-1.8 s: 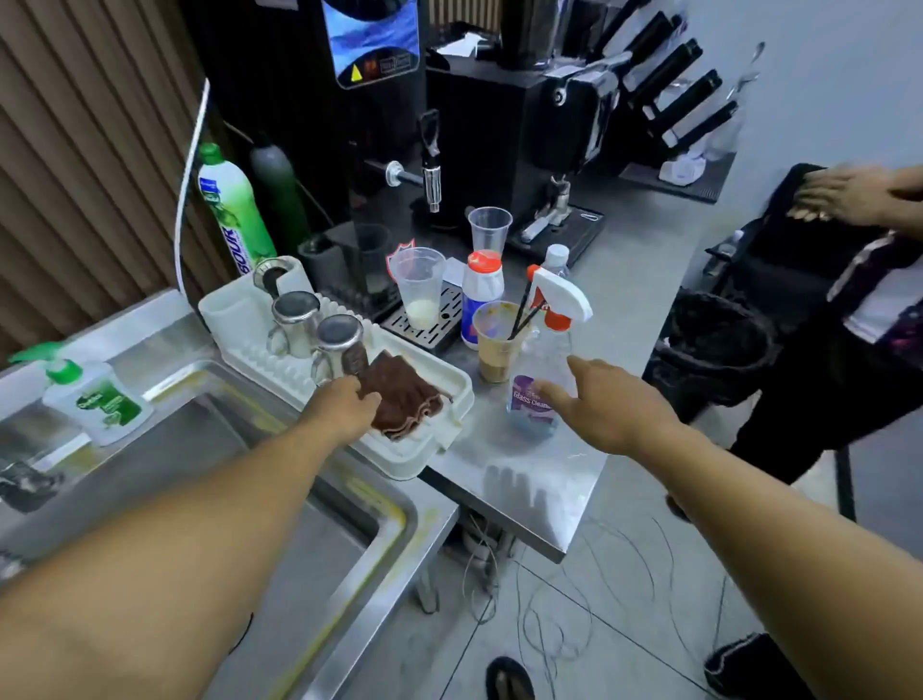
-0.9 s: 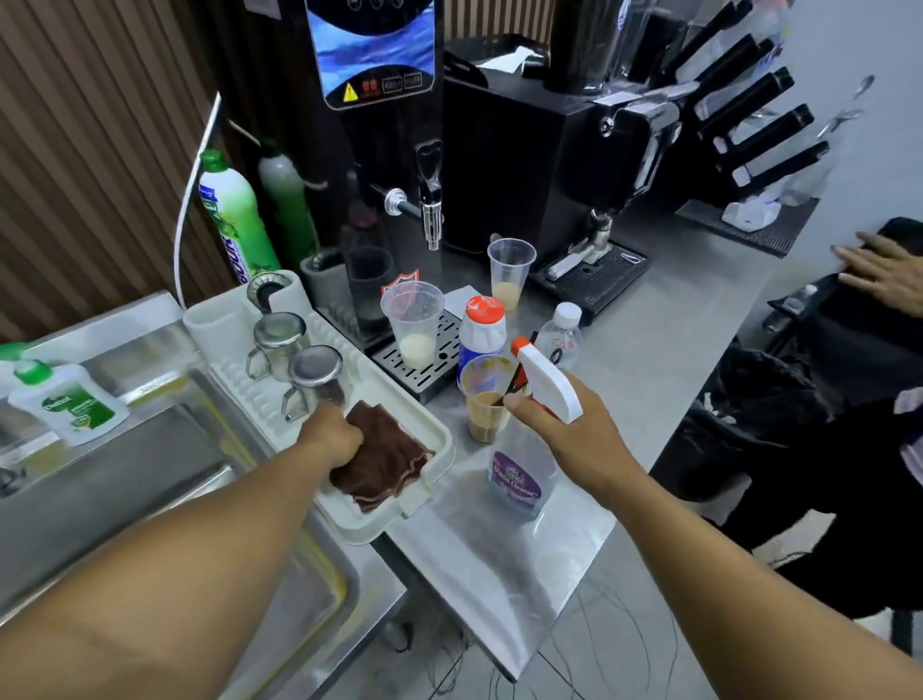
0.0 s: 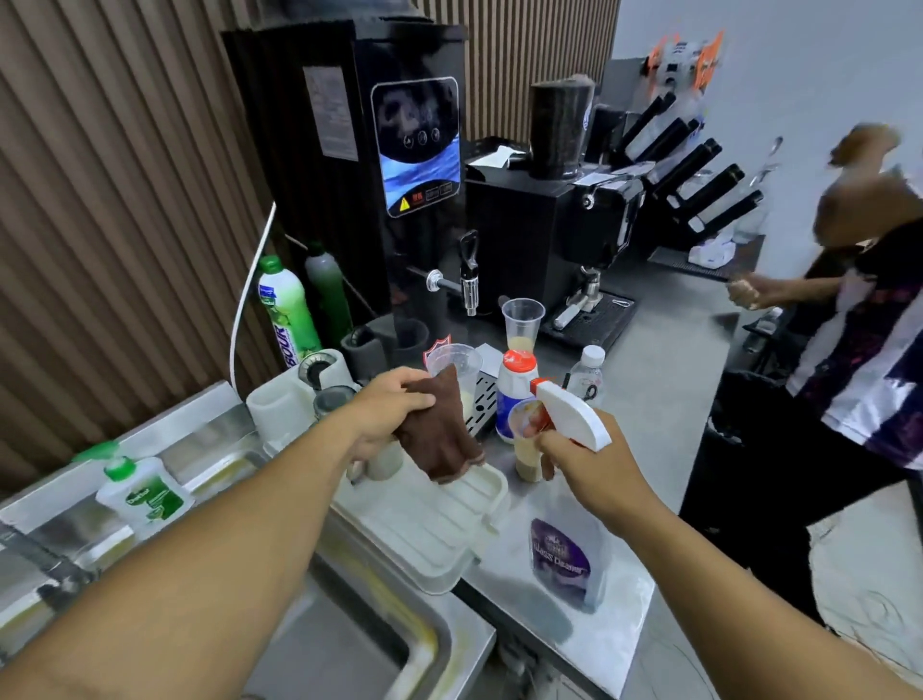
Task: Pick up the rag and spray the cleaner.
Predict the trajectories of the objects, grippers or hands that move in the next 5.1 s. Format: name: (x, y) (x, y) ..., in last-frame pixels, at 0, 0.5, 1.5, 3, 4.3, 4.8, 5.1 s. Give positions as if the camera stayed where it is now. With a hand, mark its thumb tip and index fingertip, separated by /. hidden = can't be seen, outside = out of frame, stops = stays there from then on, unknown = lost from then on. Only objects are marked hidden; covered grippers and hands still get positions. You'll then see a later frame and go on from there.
brown rag: (438, 426) (428, 396) (416, 366) (430, 354) (450, 374) (430, 417) (439, 432)
clear spray bottle with white trigger head: (570, 512) (549, 521) (549, 487) (577, 480) (592, 479) (589, 464) (592, 468)
left hand: (431, 402)/(438, 382) (411, 360)/(428, 338) (398, 326)/(414, 296) (410, 316)/(428, 282) (434, 341)/(442, 306) (415, 382)/(423, 347) (418, 397)/(424, 360)
right hand: (544, 443)/(534, 435) (484, 452)/(489, 457) (499, 424)/(501, 425) (536, 416)/(539, 416) (561, 418)/(558, 400) (557, 427)/(561, 413) (558, 429)/(563, 412)

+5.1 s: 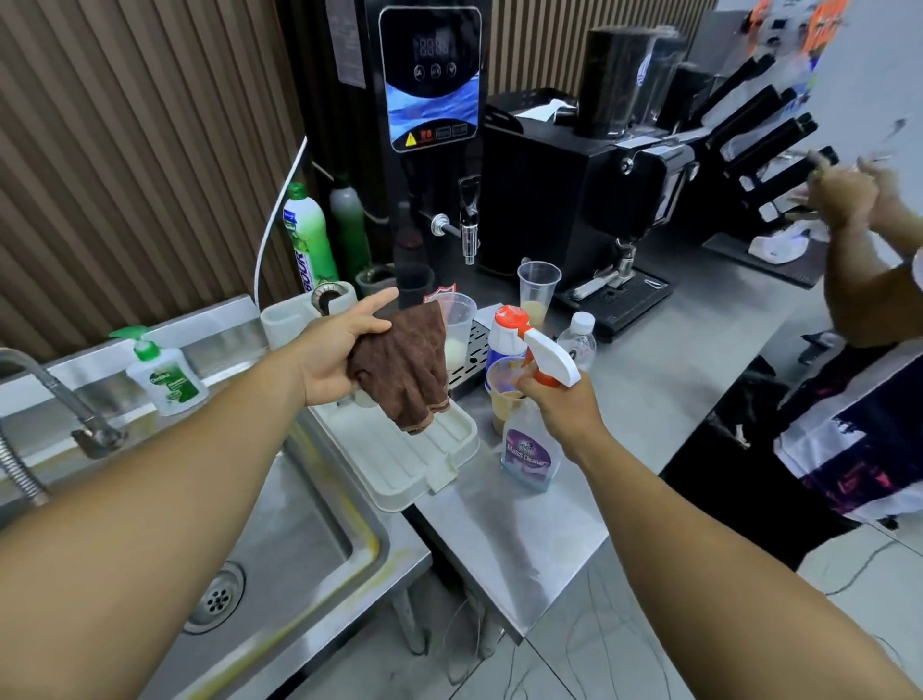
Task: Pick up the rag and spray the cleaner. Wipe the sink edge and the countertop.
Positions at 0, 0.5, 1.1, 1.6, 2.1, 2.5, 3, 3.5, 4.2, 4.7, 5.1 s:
brown rag: (404, 364) (383, 382) (210, 465) outside outside outside outside outside outside outside outside
clear spray bottle with white trigger head: (535, 421) (528, 427) (405, 483) (405, 483) hidden hidden hidden hidden hidden hidden hidden
flexible metal faucet hose: (14, 358) (14, 358) (14, 358) (14, 358) outside (76, 327) (94, 329) (54, 331) stops
left hand: (386, 327)/(401, 294) (367, 341)/(381, 307) (206, 413)/(248, 377) outside outside outside outside outside outside outside outside
right hand: (519, 383)/(526, 368) (524, 400)/(554, 377) (233, 405)/(217, 406) outside outside (104, 348)/(110, 382) (99, 372)/(93, 378) (71, 416)/(105, 410) (91, 436)/(106, 436) stops

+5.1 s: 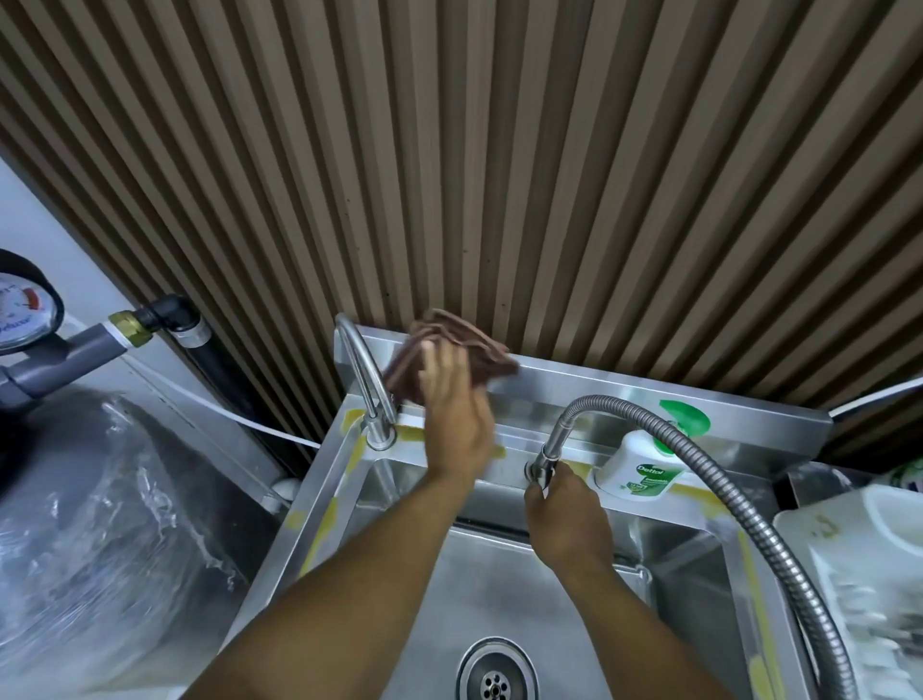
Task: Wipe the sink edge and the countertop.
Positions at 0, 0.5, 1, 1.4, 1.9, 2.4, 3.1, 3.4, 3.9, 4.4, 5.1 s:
brown rag: (450, 354) (435, 357) (439, 423) (457, 433) (475, 440) (486, 463) (492, 442) (436, 442) (492, 441) (441, 433) (426, 432)
left hand: (472, 385)/(457, 346) (433, 391)/(438, 349) (458, 437)/(443, 410) (456, 455)/(461, 419) (501, 479)/(496, 434) (476, 500)/(500, 467) (513, 495)/(523, 461) (446, 498)/(449, 453) (507, 500)/(525, 455) (444, 476)/(447, 417) (416, 463)/(425, 415)

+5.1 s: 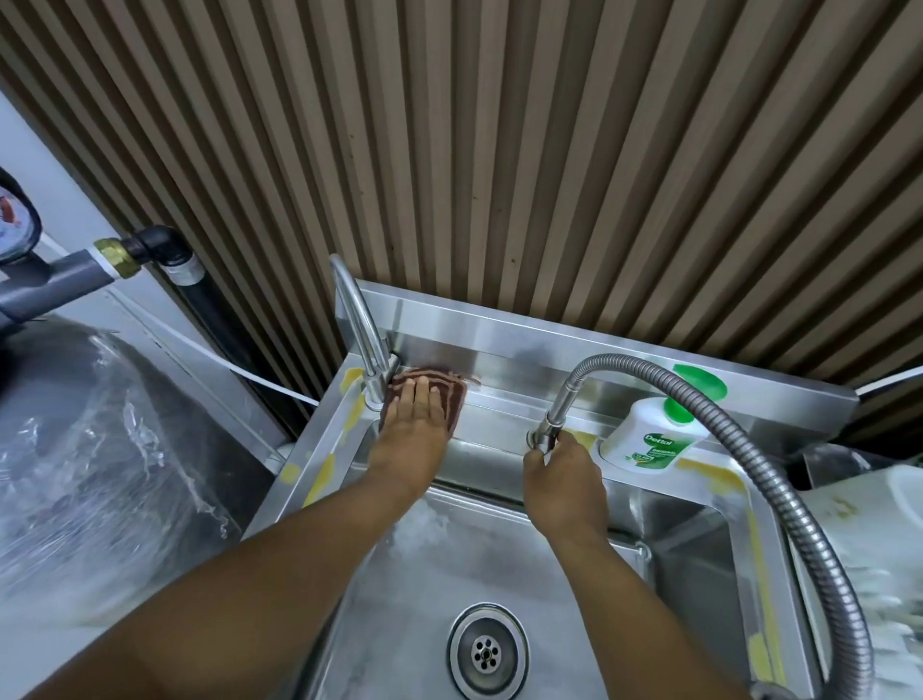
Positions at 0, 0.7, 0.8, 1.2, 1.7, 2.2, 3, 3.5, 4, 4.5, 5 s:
brown rag: (427, 394) (453, 401) (430, 397) (490, 424) (453, 458) (454, 450) (421, 430) (487, 487) (410, 433) (309, 339) (357, 364)
left hand: (416, 425)/(427, 377) (425, 436)/(465, 391) (417, 429)/(437, 379) (485, 457)/(509, 418) (474, 466)/(473, 442) (440, 451)/(442, 429) (414, 436)/(412, 409) (481, 486)/(494, 467) (396, 438)/(396, 415) (332, 377)/(332, 363) (386, 422)/(365, 359)
right hand: (542, 445)/(543, 442) (539, 445)/(542, 443) (540, 444)/(541, 443) (538, 446)/(544, 450) (537, 439)/(543, 448) (539, 440)/(542, 447) (542, 435)/(543, 443) (538, 439)/(544, 447) (535, 437)/(538, 447) (447, 444)/(503, 405) (403, 481)/(442, 398)

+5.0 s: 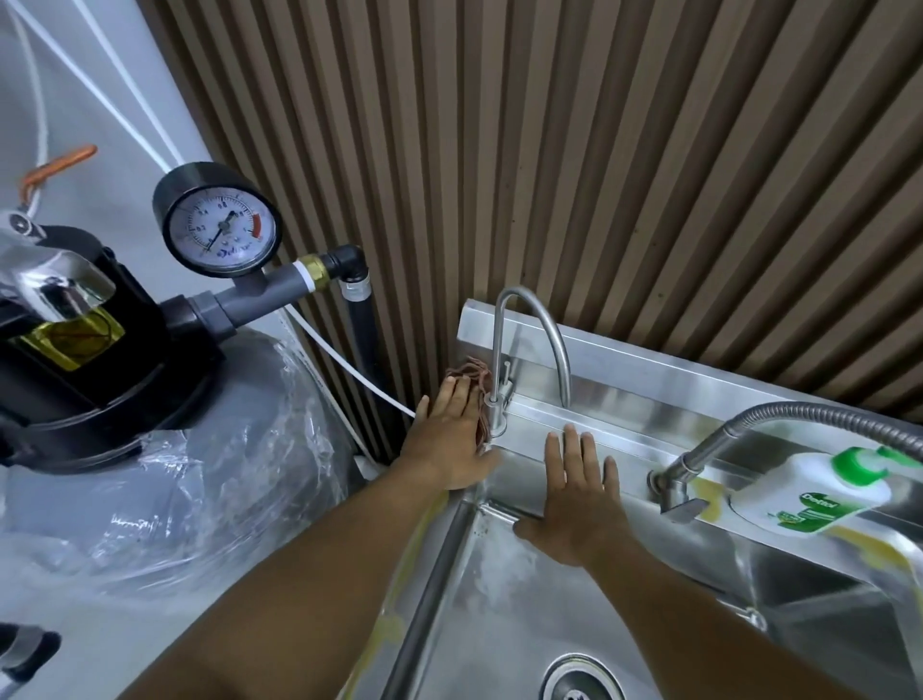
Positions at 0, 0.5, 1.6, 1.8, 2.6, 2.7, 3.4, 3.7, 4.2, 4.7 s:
brown rag: (470, 387) (461, 444) (462, 430) (457, 467) (471, 416) (471, 409) (422, 551) (444, 497) (456, 479) (447, 469)
left hand: (498, 448)/(476, 383) (492, 509)/(463, 436) (514, 501)/(469, 414) (501, 537)/(466, 447) (518, 484)/(467, 398) (523, 476)/(468, 392) (472, 645)/(430, 526) (489, 576)/(449, 479) (487, 537)/(458, 461) (477, 534)/(488, 480)
right hand: (515, 512)/(556, 429) (516, 521)/(553, 433) (519, 525)/(553, 436) (524, 526)/(551, 436) (539, 527)/(553, 437) (537, 527)/(553, 437) (533, 523)/(553, 438) (536, 523)/(551, 436) (536, 527)/(553, 438) (534, 489)/(547, 438)

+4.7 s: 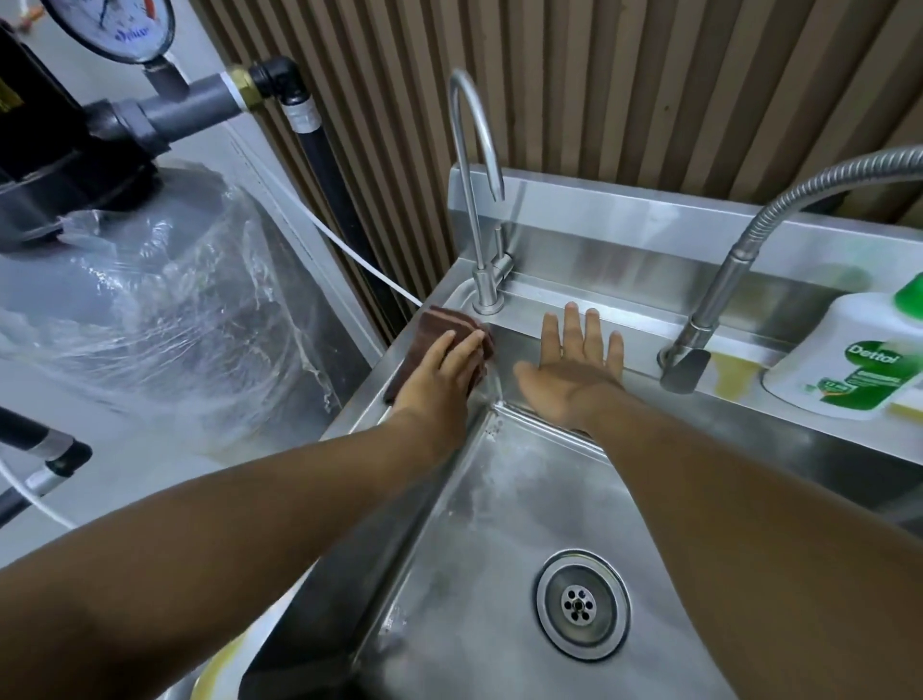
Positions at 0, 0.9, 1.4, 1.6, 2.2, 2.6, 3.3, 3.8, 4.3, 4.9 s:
brown rag: (437, 346) (445, 388) (395, 403) (420, 366) (429, 356) (419, 365) (421, 367) (405, 400) (436, 364) (329, 528)
left hand: (466, 412)/(483, 363) (440, 446)/(480, 400) (428, 455)/(413, 386) (431, 407)/(427, 356) (437, 403)/(441, 343) (432, 409)/(436, 354) (440, 418)/(436, 355) (385, 405)/(397, 356) (430, 370)/(445, 335) (298, 544)/(352, 473)
right hand: (522, 362)/(546, 316) (524, 364)/(546, 316) (522, 365)/(548, 316) (522, 364)/(548, 315) (522, 358)/(549, 315) (522, 366)/(549, 315) (521, 368)/(549, 315) (429, 384)/(455, 374) (439, 350)/(417, 358) (349, 495)/(318, 518)

